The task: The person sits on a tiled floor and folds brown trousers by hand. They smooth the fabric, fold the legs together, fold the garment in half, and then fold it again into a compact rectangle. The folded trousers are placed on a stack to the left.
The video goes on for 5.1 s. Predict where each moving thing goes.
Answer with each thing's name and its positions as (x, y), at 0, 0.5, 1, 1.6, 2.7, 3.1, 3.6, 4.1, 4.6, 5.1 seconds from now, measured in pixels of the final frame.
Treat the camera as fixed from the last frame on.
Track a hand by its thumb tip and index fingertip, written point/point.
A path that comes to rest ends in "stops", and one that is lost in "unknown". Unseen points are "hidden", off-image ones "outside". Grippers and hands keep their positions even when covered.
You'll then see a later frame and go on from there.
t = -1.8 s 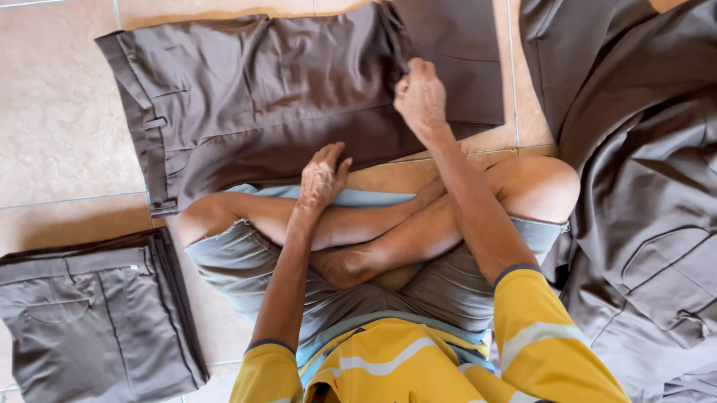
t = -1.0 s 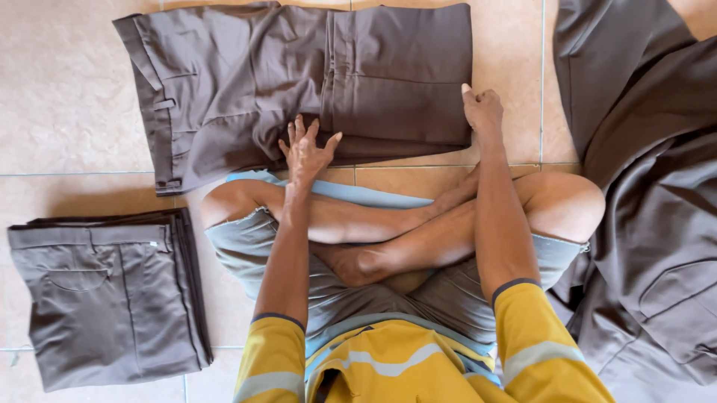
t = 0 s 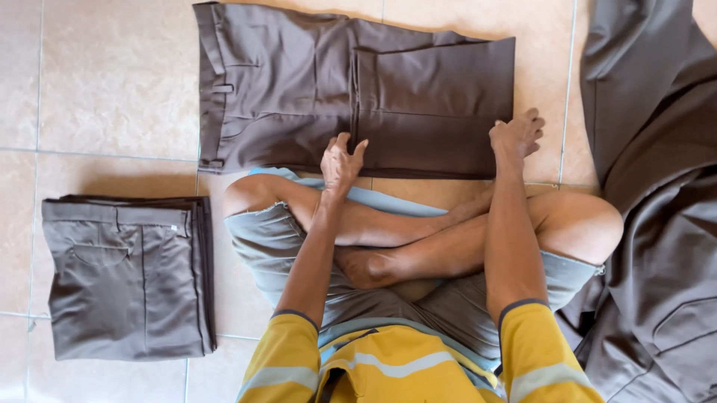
brown trousers: (350, 98) (348, 100) (348, 101) (338, 100) (356, 100) (362, 100) (398, 119) (337, 105) (377, 108) (383, 100)
left hand: (364, 141)/(346, 133) (337, 121)/(312, 102) (252, 105)/(254, 104) (217, 97)/(204, 91) (384, 113)/(371, 113) (382, 121)/(370, 115) (392, 148)/(384, 139) (385, 149)/(400, 150) (424, 178)/(424, 179) (311, 119)/(299, 123)
right hand: (497, 128)/(525, 110) (428, 144)/(463, 107) (428, 144)/(463, 109) (425, 141)/(466, 108) (520, 103)/(520, 118) (513, 120)/(520, 127) (563, 108)/(570, 127) (357, 55)/(357, 55) (449, 140)/(455, 144) (450, 135)/(454, 145)

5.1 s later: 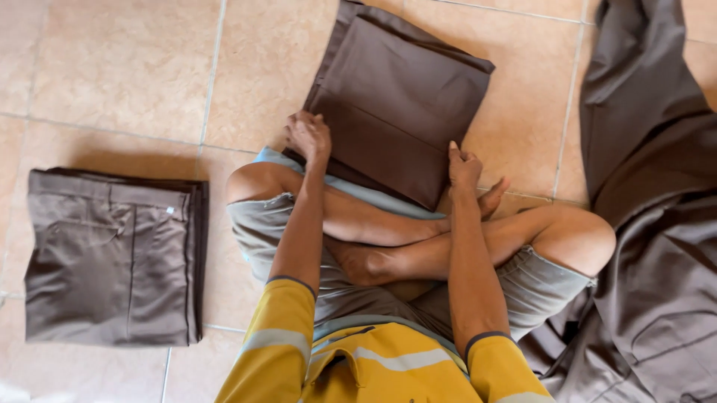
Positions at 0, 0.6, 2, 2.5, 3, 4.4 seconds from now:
brown trousers: (392, 103) (387, 109) hidden (400, 97) (409, 96) (442, 86)
left hand: (320, 114)/(307, 117) (338, 126)/(312, 101) unknown
right hand: (453, 143)/(456, 153) (437, 139)/(465, 135) (467, 133)/(451, 130) (421, 155)/(443, 151) (439, 156)/(447, 162) (444, 173)/(443, 158)

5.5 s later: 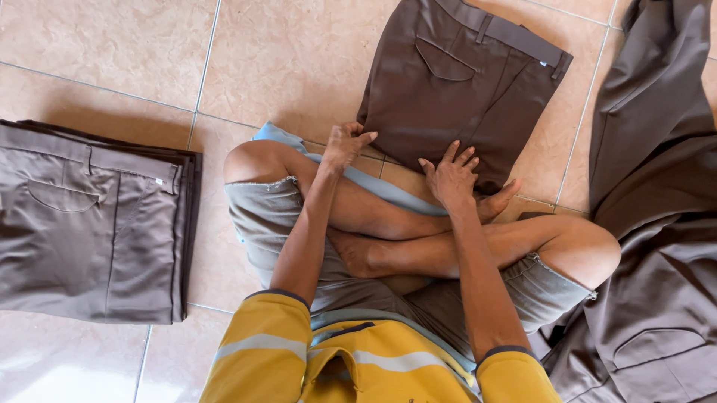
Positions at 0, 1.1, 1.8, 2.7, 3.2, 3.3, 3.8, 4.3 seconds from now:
brown trousers: (462, 92) (456, 99) (426, 100) (410, 81) (397, 90) (398, 91) (409, 94) (404, 90)
left hand: (375, 138)/(366, 139) (357, 133)/(345, 130) (307, 115)/(299, 114) (399, 127)/(389, 92) (372, 99)/(348, 71) (372, 101)/(341, 68) (387, 112)/(355, 74) (404, 74)/(395, 29)
right hand: (420, 160)/(457, 145) (434, 153)/(457, 141) (462, 145)/(496, 130) (488, 116)/(507, 106) (454, 131)/(468, 141) (455, 120)/(467, 131) (436, 132)/(464, 113) (413, 134)/(446, 114)

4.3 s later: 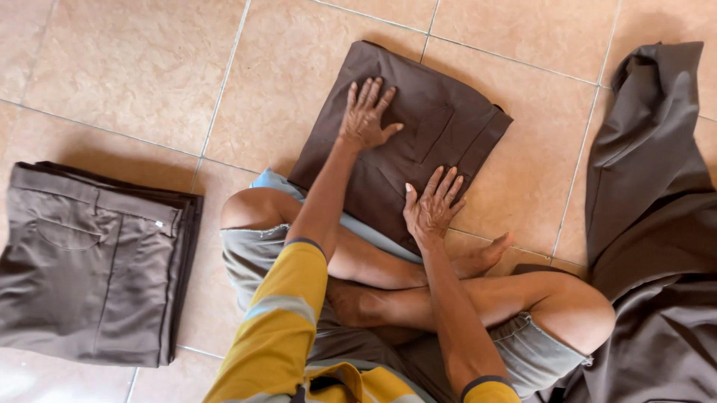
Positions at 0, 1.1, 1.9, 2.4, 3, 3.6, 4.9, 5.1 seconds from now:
brown trousers: (401, 143) (402, 152) (416, 150) stops
left hand: (402, 128)/(394, 88) (354, 176)/(323, 143) (355, 201)/(335, 150) (331, 160)/(320, 155) (371, 175)/(357, 139) (365, 151)/(361, 134) (356, 143)/(327, 136) (356, 143)/(328, 135)
right hand: (409, 185)/(442, 168) (444, 196)/(472, 197) (475, 191)/(488, 193) (477, 181)/(484, 189) (437, 174)/(460, 156) (465, 170)/(494, 168) (466, 168)/(489, 177) (467, 168)/(490, 175)

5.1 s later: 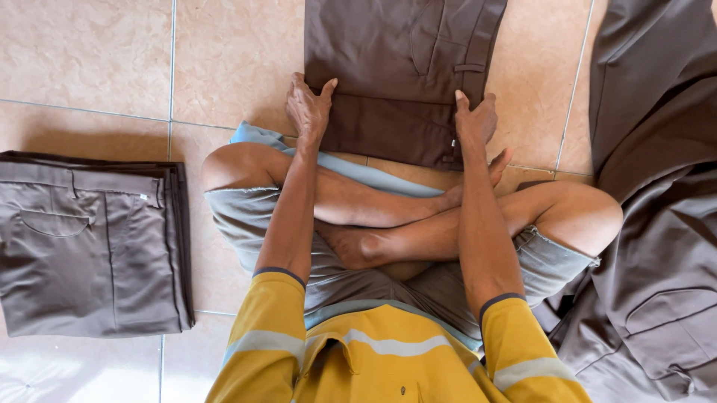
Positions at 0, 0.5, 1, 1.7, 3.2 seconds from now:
brown trousers: (398, 73) (388, 77) (239, 121) outside (189, 196)
left hand: (335, 83)/(303, 79) (323, 89)/(307, 81) (197, 133)/(206, 131) outside (278, 148)/(250, 146)
right hand: (458, 93)/(483, 97) (459, 85)/(473, 83) (375, 45)/(387, 50) (6, 195)/outside (414, 121)/(438, 93)

